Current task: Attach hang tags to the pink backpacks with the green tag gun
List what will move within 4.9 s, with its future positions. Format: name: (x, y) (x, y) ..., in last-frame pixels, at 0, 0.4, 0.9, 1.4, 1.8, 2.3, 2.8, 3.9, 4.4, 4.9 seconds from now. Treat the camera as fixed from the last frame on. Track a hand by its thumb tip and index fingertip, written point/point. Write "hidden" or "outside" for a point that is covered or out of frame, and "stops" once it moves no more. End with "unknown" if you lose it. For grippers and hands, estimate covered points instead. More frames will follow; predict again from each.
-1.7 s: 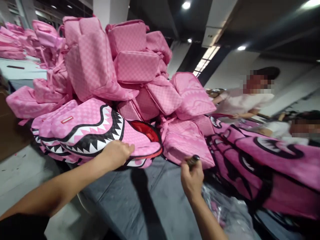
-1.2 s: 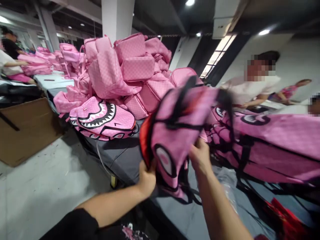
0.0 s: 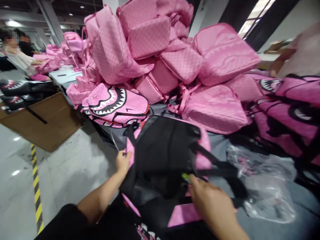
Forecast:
green tag gun: (186, 178) (210, 194) (259, 225) (242, 217) (270, 222) (264, 211) (261, 205) (265, 203) (287, 224) outside
pink shark-mouth backpack with black back: (167, 170) (193, 172) (180, 180) (189, 172) (189, 161) (190, 160) (190, 158) (193, 158) (205, 174) (189, 207)
left hand: (133, 153)/(130, 154) (159, 165)/(157, 152) (235, 182)/(228, 176) (220, 168)/(214, 155) (222, 181)/(216, 176) (225, 182)/(218, 178) (224, 180)/(217, 176) (227, 178)/(219, 176) (222, 181)/(222, 177) (231, 223)/(217, 209)

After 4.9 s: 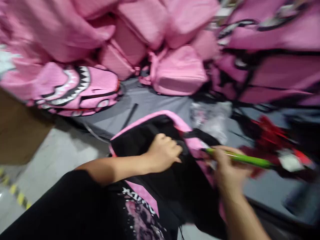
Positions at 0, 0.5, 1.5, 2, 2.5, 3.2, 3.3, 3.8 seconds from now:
green tag gun: (240, 158) (232, 171) (184, 165) (190, 159) (185, 148) (184, 149) (183, 148) (181, 148)
pink shark-mouth backpack with black back: (162, 163) (169, 156) (169, 161) (170, 155) (167, 153) (168, 151) (167, 151) (164, 150)
left hand: (191, 162)/(182, 156) (178, 153)/(180, 153) (166, 143)/(198, 126) (172, 137)/(192, 124) (173, 136)/(189, 122) (175, 131)/(187, 121) (176, 131)/(187, 121) (179, 135)/(189, 121)
right hand: (209, 151)/(208, 150) (202, 155)/(201, 154) (172, 161)/(176, 151) (180, 153)/(179, 146) (180, 148)/(176, 143) (174, 147)/(174, 143) (173, 146)/(174, 143) (174, 144)/(174, 142)

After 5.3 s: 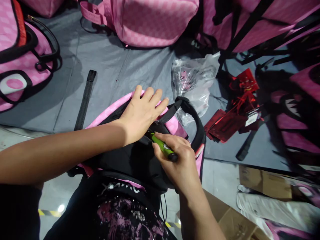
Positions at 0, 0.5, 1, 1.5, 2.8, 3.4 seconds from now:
green tag gun: (163, 147) (160, 145) (135, 147) (136, 149) (114, 138) (115, 137)
pink shark-mouth backpack with black back: (140, 148) (139, 148) (141, 158) (140, 159) (134, 154) (131, 155)
left hand: (151, 114)/(166, 99) (148, 117)/(167, 99) (111, 129)/(139, 91) (104, 121)/(136, 94) (100, 115)/(119, 89) (99, 114)/(119, 90)
right hand: (153, 143)/(152, 136) (152, 142)/(150, 135) (129, 145)/(126, 138) (130, 147)/(127, 139) (107, 137)/(105, 130) (108, 136)/(105, 129)

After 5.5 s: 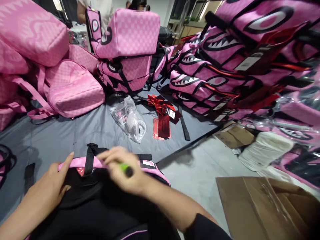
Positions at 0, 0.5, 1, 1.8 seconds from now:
green tag gun: (125, 169) (137, 137) (138, 139) (112, 169)
pink shark-mouth backpack with black back: (100, 200) (105, 199) (104, 203) (106, 208)
right hand: (113, 162)/(105, 161) (135, 133)/(132, 132) (137, 137)/(135, 137) (101, 172)/(96, 173)

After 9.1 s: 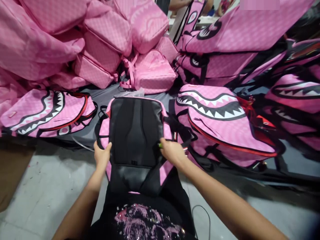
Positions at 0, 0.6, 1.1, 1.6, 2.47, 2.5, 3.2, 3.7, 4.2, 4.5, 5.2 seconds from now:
green tag gun: (161, 145) (178, 139) (187, 137) (190, 138) (187, 135) (186, 135) (188, 132) (188, 136) (188, 136) (186, 135) (196, 141)
pink shark-mouth backpack with black back: (136, 143) (142, 138) (147, 129) (141, 121) (139, 122) (139, 121) (141, 117) (140, 121) (139, 122) (140, 124) (135, 124)
left hand: (109, 142)/(98, 140) (176, 127)/(172, 123) (166, 116)/(158, 110) (166, 132)/(163, 131) (166, 131)/(163, 132) (167, 131)/(164, 132) (166, 131)/(166, 134) (167, 131)/(165, 132) (167, 131)/(165, 132) (167, 132)/(165, 133) (164, 131)/(159, 131)
right hand: (160, 145)/(159, 143) (171, 133)/(169, 135) (193, 134)/(178, 130) (178, 132)/(176, 135) (172, 131)/(174, 134) (172, 131)/(174, 134) (173, 131)/(174, 135) (175, 133)/(175, 136) (173, 133)/(174, 135) (173, 131)/(174, 134) (179, 138)/(178, 135)

